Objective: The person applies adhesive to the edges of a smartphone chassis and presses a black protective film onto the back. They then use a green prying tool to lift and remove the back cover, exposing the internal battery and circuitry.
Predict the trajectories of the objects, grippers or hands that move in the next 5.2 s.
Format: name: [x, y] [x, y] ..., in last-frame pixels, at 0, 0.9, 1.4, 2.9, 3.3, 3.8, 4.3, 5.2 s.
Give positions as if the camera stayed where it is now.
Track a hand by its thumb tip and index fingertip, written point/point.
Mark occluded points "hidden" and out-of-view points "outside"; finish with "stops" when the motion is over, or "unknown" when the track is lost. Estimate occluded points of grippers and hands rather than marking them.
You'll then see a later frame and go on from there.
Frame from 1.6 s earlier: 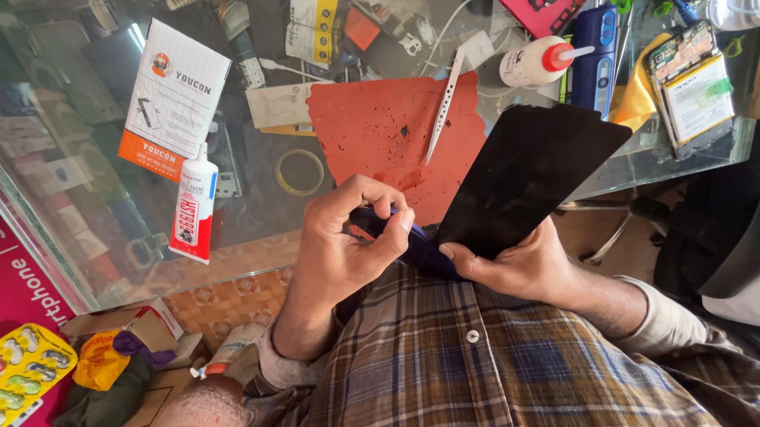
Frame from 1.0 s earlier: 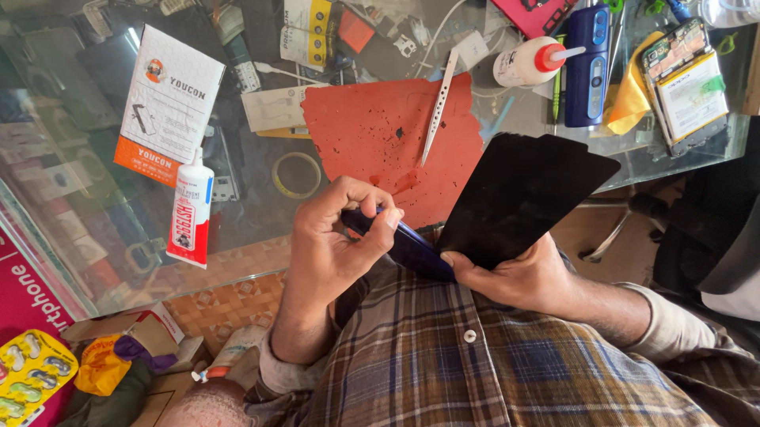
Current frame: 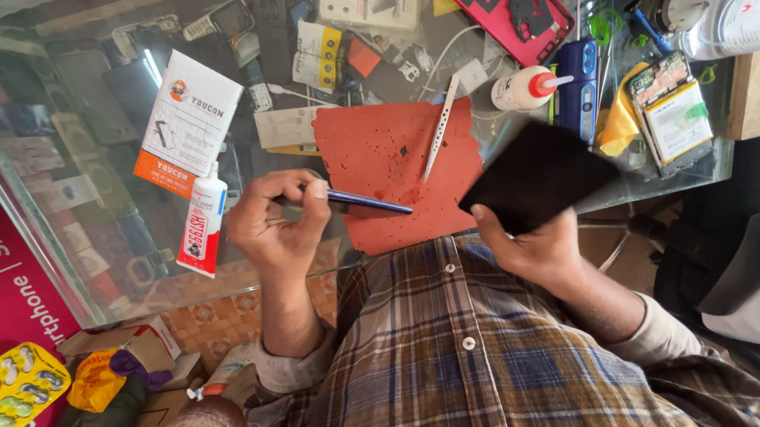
blue smartphone: [344, 199] [362, 207] [364, 210] [358, 190] [353, 184] [352, 183] [356, 167] [361, 165]
black protective film sheet: [538, 176] [450, 138] [434, 194] [425, 227] [447, 215] [449, 242] [470, 157] [455, 100]
left hand: [317, 184]/[297, 190] [349, 193]/[326, 200] [339, 192]/[318, 203] [317, 173]/[298, 188] [303, 163]/[286, 174] [300, 159]/[283, 170] [304, 152]/[290, 153] [341, 156]/[322, 146]
right hand: [477, 211]/[477, 215] [381, 210]/[377, 196] [397, 223]/[395, 205] [439, 234]/[433, 198] [435, 216]/[425, 198] [446, 223]/[427, 196] [431, 178]/[434, 160] [426, 181]/[427, 162]

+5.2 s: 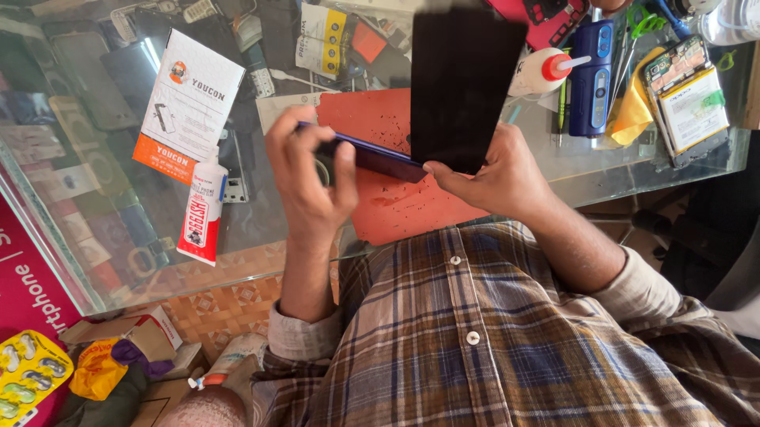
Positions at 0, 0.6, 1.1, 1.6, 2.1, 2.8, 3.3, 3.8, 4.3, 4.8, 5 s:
blue smartphone: [366, 152] [354, 164] [364, 157] [363, 158] [362, 155] [371, 157] [366, 152] [369, 152] [377, 155] [370, 145] [371, 146]
black protective film sheet: [463, 85] [449, 142] [489, 161] [472, 227] [476, 223] [486, 227] [517, 214] [523, 209] [510, 157] [493, 180] [467, 184]
left hand: [345, 142]/[326, 132] [421, 191]/[377, 166] [426, 180]/[385, 164] [416, 190]/[388, 165] [417, 187]/[389, 163] [411, 189]/[355, 152] [398, 170]/[328, 134] [402, 171]/[330, 138] [440, 188]/[378, 152] [433, 183]/[413, 160] [431, 174]/[411, 154]
right hand: [431, 170]/[433, 150] [427, 194]/[424, 174] [435, 188]/[434, 160] [434, 221]/[435, 184] [438, 208]/[436, 184] [438, 201]/[439, 186] [444, 176]/[449, 180] [446, 176]/[453, 179] [443, 185]/[442, 176] [440, 178]/[440, 170] [440, 182]/[435, 167]

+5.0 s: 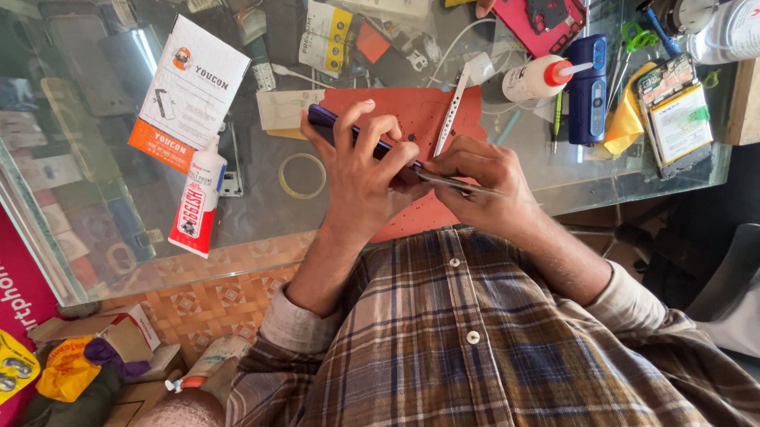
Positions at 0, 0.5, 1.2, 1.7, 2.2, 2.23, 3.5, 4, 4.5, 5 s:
blue smartphone: [370, 145] [372, 147] [337, 147] [330, 135] [330, 137] [330, 137] [333, 140] [332, 133] [332, 127] [328, 136]
black protective film sheet: [463, 186] [497, 186] [473, 74] [450, 55] [441, 51] [440, 51] [444, 37] [432, 35] [419, 35] [416, 40]
white squeeze bottle with red cap: [537, 78] [537, 78] [537, 78] [542, 82] [475, 189] [474, 186] [524, 164] [544, 41] stops
perforated metal tweezers: [451, 111] [451, 111] [451, 111] [451, 111] [451, 111] [451, 111] [451, 111] [451, 111] [465, 101] [542, 89]
left hand: [428, 176]/[410, 155] [431, 186]/[403, 164] [419, 163]/[368, 164] [386, 146]/[361, 136] [371, 143]/[362, 130] [371, 143]/[362, 130] [411, 144]/[361, 133] [398, 127]/[362, 121] [396, 122]/[357, 114] [398, 124]/[355, 126]
right hand: [437, 183]/[433, 169] [438, 188]/[437, 177] [460, 198]/[469, 146] [513, 95]/[566, 65] [460, 196]/[481, 157] [459, 194]/[480, 156] [510, 181]/[535, 138] [511, 54]/[559, 19] [443, 160]/[419, 138] [614, 84]/[618, 86]

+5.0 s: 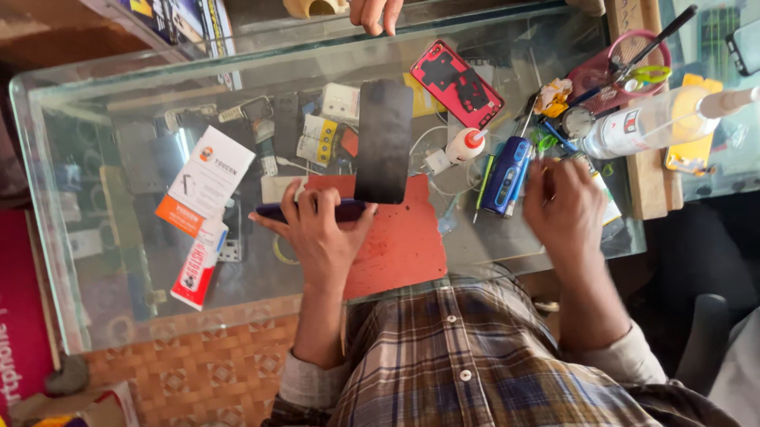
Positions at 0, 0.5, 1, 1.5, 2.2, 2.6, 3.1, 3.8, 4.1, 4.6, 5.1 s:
black protective film sheet: [384, 140] [404, 148] [423, 181] [388, 242] [440, 236] [425, 245] [404, 261] [429, 236] [411, 266] [415, 252] [436, 239]
perforated metal tweezers: [458, 175] [519, 167] stops
left hand: [371, 202]/[336, 203] [382, 211]/[345, 205] [389, 223]/[354, 199] [367, 224]/[358, 220] [376, 232]/[357, 216] [370, 228]/[356, 214] [366, 228]/[353, 216] [380, 233]/[348, 219] [370, 233]/[346, 219] stops
right hand: [536, 171]/[539, 172] [481, 173]/[491, 154] [385, 212]/[386, 205] [376, 238]/[375, 223] [388, 231]/[383, 224] [384, 236]/[382, 223] [388, 245]/[384, 225] [384, 236]/[383, 225] [382, 246]/[388, 233] [381, 240]/[389, 232] [384, 236]/[388, 233]

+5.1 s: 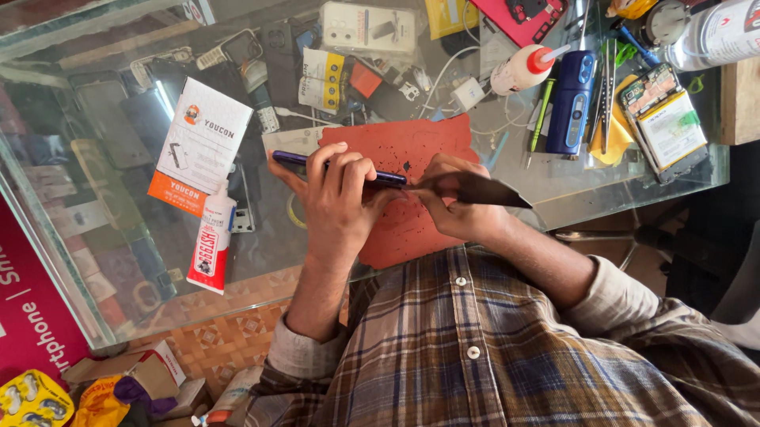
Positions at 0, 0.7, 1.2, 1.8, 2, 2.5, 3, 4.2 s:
blue smartphone: [340, 170] [339, 171] [338, 177] [337, 183] [339, 185] [338, 188] [340, 176] [340, 173]
black protective film sheet: [475, 190] [432, 205] [446, 229] [464, 247] [454, 251] [450, 264] [468, 206] [443, 239]
left hand: [390, 190]/[368, 176] [394, 190]/[371, 178] [385, 193]/[371, 184] [379, 202]/[372, 193] [368, 198]/[373, 197] [368, 197]/[370, 203] [384, 188]/[388, 189] [377, 189]/[384, 192]
right hand: [414, 191]/[419, 188] [415, 197]/[411, 194] [418, 207]/[418, 199] [423, 220]/[416, 199] [417, 218]/[409, 201] [420, 233]/[407, 206] [412, 201]/[420, 194] [414, 216]/[423, 202]

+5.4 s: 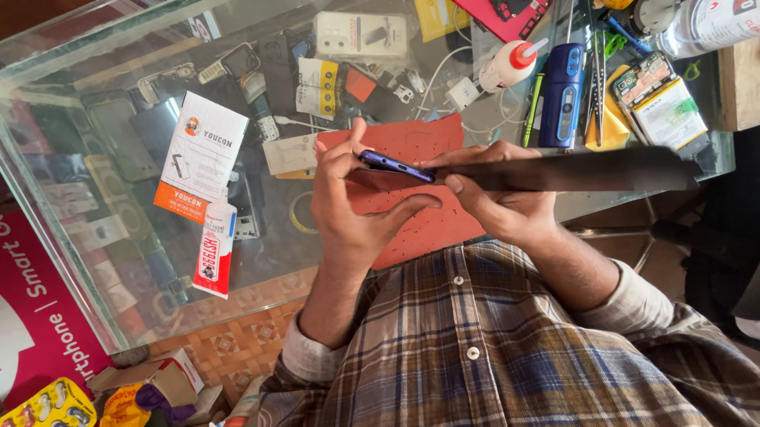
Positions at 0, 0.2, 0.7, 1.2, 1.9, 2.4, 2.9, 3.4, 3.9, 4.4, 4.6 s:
blue smartphone: [394, 171] [406, 165] [406, 162] [418, 153] [416, 141] [417, 148] [423, 155] [424, 159] [414, 159] [408, 157] [401, 167]
black protective film sheet: [570, 171] [556, 176] [514, 208] [563, 66] [510, 53] [495, 61] [527, 70] [522, 105] [515, 127] [557, 169] [526, 181]
left hand: [433, 204]/[360, 154] [437, 180]/[380, 148] [446, 173]/[408, 153] [445, 158]/[397, 140] [463, 161]/[400, 118] [458, 156]/[412, 112] [455, 164]/[421, 122] [458, 167]/[423, 131] [452, 168]/[412, 133] [452, 173]/[386, 140] [408, 162]/[374, 158]
right hand: [454, 178]/[469, 181] [451, 171]/[456, 166] [441, 167]/[446, 155] [448, 146]/[457, 129] [450, 134]/[460, 105] [457, 138]/[461, 105] [460, 153]/[462, 136] [463, 164]/[463, 146] [457, 169]/[459, 156] [457, 166]/[466, 158] [454, 191]/[457, 179]

